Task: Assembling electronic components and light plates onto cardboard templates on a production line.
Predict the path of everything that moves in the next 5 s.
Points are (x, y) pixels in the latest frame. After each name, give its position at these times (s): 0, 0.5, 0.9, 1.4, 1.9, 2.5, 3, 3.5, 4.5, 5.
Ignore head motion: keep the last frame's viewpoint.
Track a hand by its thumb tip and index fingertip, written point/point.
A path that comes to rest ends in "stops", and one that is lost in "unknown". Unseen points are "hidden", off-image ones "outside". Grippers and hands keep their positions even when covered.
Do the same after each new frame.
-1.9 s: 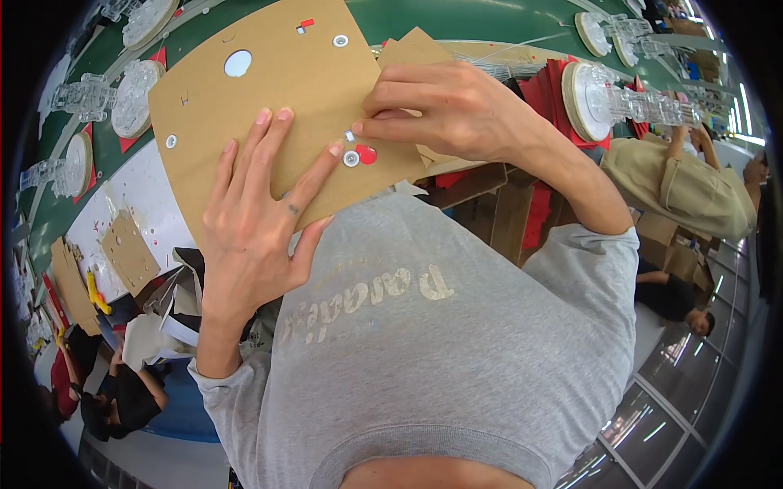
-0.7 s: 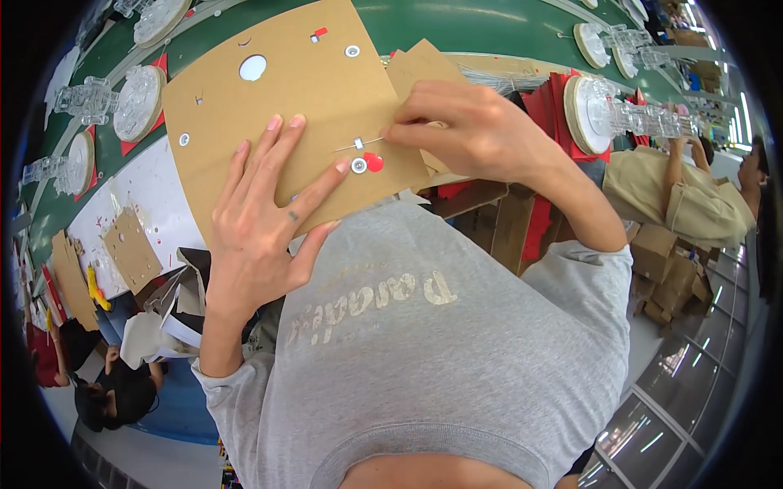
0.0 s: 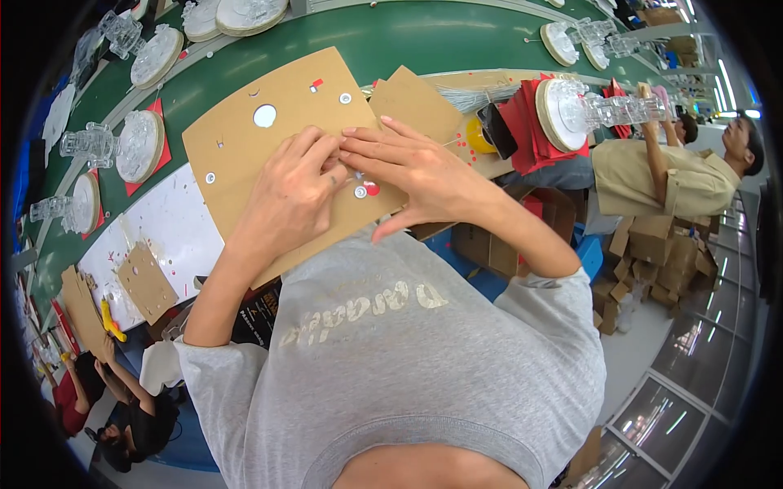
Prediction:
brown cardboard template with holes and white fasteners: (300, 165) (305, 145) (301, 138) (296, 146) (298, 153) (309, 151) (306, 147) (301, 150) (300, 157) (295, 158)
thin silver wire tie: (428, 149) (407, 157) (391, 143) (392, 152) (388, 166) (392, 166) (388, 164) (391, 166) (402, 162) (394, 167)
left hand: (333, 184)/(328, 181) (291, 202)/(284, 199) (288, 189)/(284, 189) (278, 197)/(277, 201) (275, 208)/(276, 211) (270, 211)/(271, 214) (271, 207)/(273, 208) (279, 209)/(280, 213) (171, 367)/(166, 354) unknown
right hand: (375, 224)/(343, 160) (387, 209)/(359, 142) (306, 187)/(300, 178) (298, 198)/(292, 191) (300, 216)/(292, 204) (310, 230)/(300, 204) (290, 215)/(291, 205) (296, 215)/(291, 207) (304, 201)/(299, 193) (302, 202)/(298, 196)

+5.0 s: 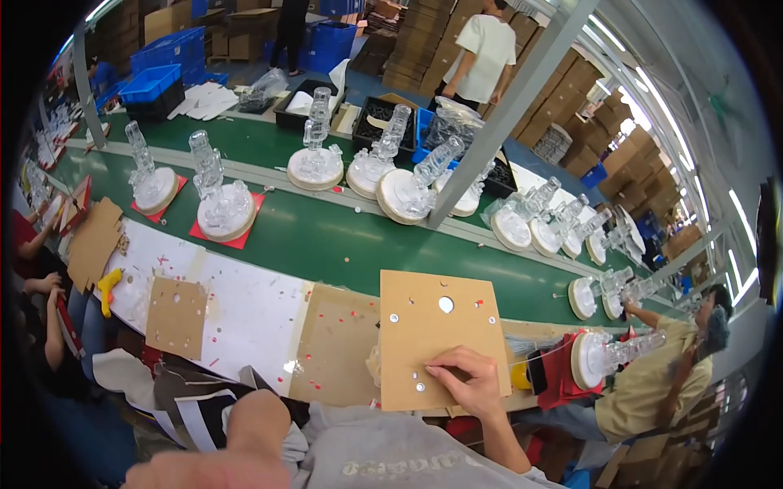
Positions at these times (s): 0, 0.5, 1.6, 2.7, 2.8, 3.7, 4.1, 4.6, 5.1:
brown cardboard template with holes and white fasteners: (443, 339) (436, 336) (428, 338) (438, 342) (439, 343) (427, 355) (427, 357) (436, 355) (436, 352)
thin silver wire tie: (508, 364) hidden (479, 370) (482, 367) (491, 368) (497, 379) (492, 380) (481, 378) (477, 381)
right hand: (430, 369)/(432, 364) (438, 363)/(438, 359) (408, 368)/(406, 359) (410, 361)/(410, 356) (418, 361)/(416, 355) (437, 399)/(416, 385) (436, 401)/(416, 387) (423, 396)/(425, 386) (416, 396)/(426, 391)

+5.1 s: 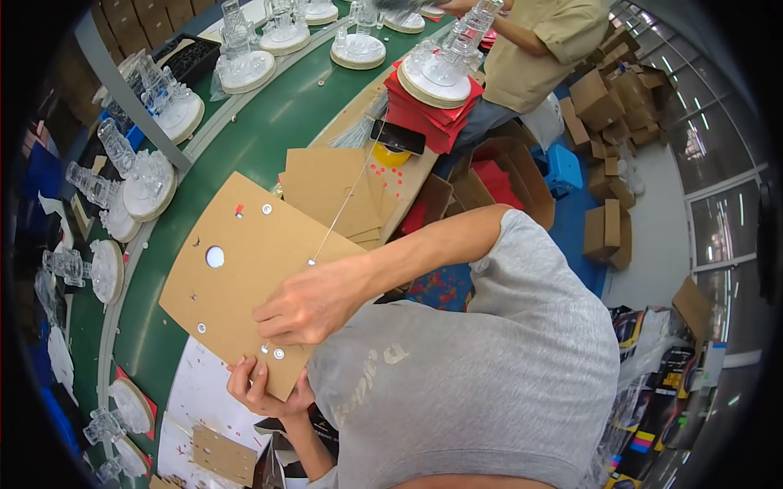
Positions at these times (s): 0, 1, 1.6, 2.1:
brown cardboard template with holes and white fasteners: (259, 281) (256, 279) (232, 292) (194, 273)
thin silver wire tie: (319, 251) (330, 227) (275, 269) (207, 275)
left hand: (301, 367)/(260, 365) (298, 365)/(247, 351) (231, 379)/(215, 363) (180, 357)/(170, 342)
right hand: (295, 332)/(292, 321) (290, 302)/(287, 288) (395, 227)/(389, 229) (414, 289)/(407, 290)

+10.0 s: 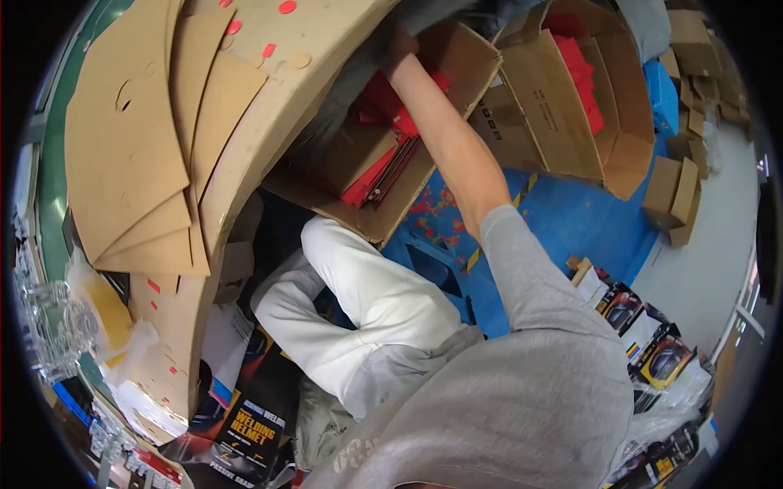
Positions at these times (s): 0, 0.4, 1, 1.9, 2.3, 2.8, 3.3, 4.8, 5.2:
bundle of silver wire ties: (361, 73) (343, 70) (343, 70) hidden hidden hidden hidden hidden hidden
right hand: (393, 13)/(379, 6) (374, 131)/(371, 122) (317, 286)/(309, 281) unknown

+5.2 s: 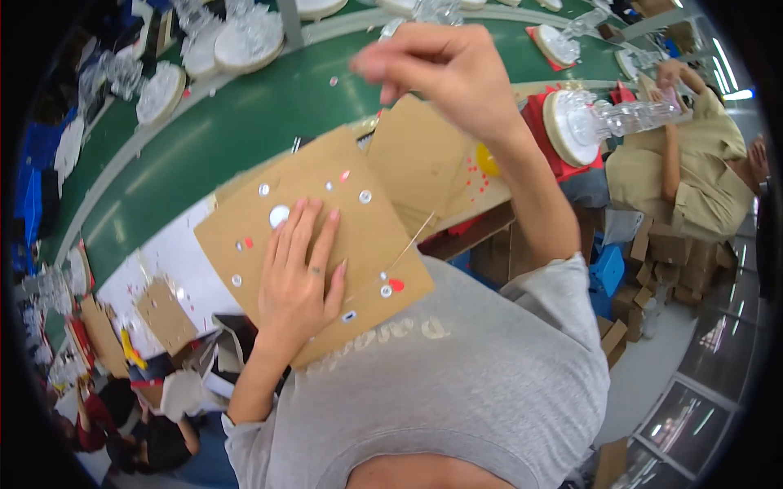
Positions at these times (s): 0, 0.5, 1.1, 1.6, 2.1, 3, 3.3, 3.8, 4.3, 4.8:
brown cardboard template with holes and white fasteners: (313, 244) (311, 244) (309, 244) (308, 243) (311, 245) (315, 237) (313, 239) (325, 240) (314, 240) (316, 226)
thin silver wire tie: (418, 232) (419, 233) (412, 232) (433, 207) (437, 205) (446, 173) (437, 177) (414, 196) (404, 183) (415, 187)
left hand: (333, 267)/(331, 215) (333, 262)/(324, 197) (334, 262)/(316, 193) (334, 259)/(317, 194) (335, 260)/(321, 197) (320, 188)/(307, 183) (318, 184)/(309, 180) (269, 208)/(264, 204) (243, 231)/(229, 234) (234, 205)/(220, 172)
right hand: (378, 64)/(364, 65) (374, 186)/(351, 176) (375, 180)/(344, 173) (371, 173)/(341, 177) (383, 173)/(356, 172) (357, 253)/(342, 237) (344, 257)/(326, 243) (346, 252)/(327, 240) (350, 240)/(329, 234) (275, 200)/(257, 194)

